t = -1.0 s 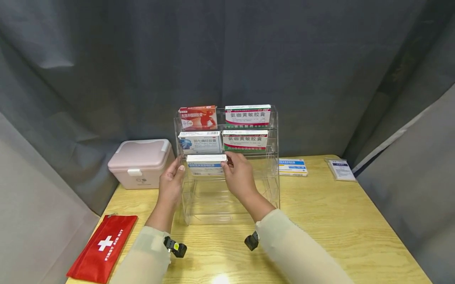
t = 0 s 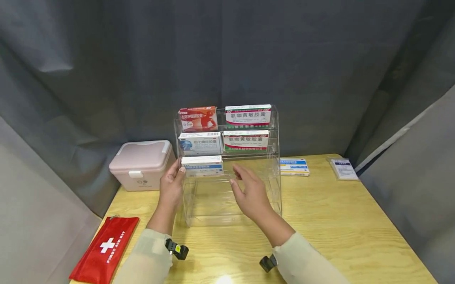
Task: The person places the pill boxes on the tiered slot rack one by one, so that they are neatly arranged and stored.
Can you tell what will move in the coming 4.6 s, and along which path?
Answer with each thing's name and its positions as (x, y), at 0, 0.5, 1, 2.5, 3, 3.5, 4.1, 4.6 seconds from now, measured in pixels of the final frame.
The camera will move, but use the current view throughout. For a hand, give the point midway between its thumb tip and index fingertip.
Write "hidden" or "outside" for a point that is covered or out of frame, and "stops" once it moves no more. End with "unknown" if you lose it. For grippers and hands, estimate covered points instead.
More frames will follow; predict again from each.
white and blue pill box: (294, 167) (294, 167) (293, 166) (300, 190) (302, 195) (305, 196) (307, 199) (316, 174)
right hand: (239, 171) (302, 175) (303, 172) (311, 198) (313, 191) (318, 196) (324, 192) (337, 172)

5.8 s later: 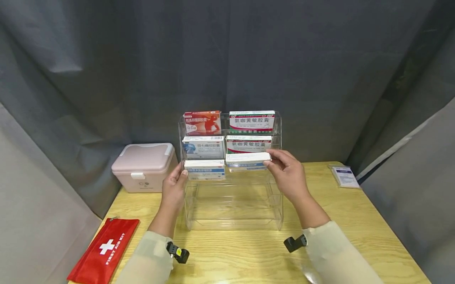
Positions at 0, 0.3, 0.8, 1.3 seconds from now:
white and blue pill box: (248, 161) (246, 168) stops
right hand: (271, 156) (269, 160) (268, 163) (273, 166)

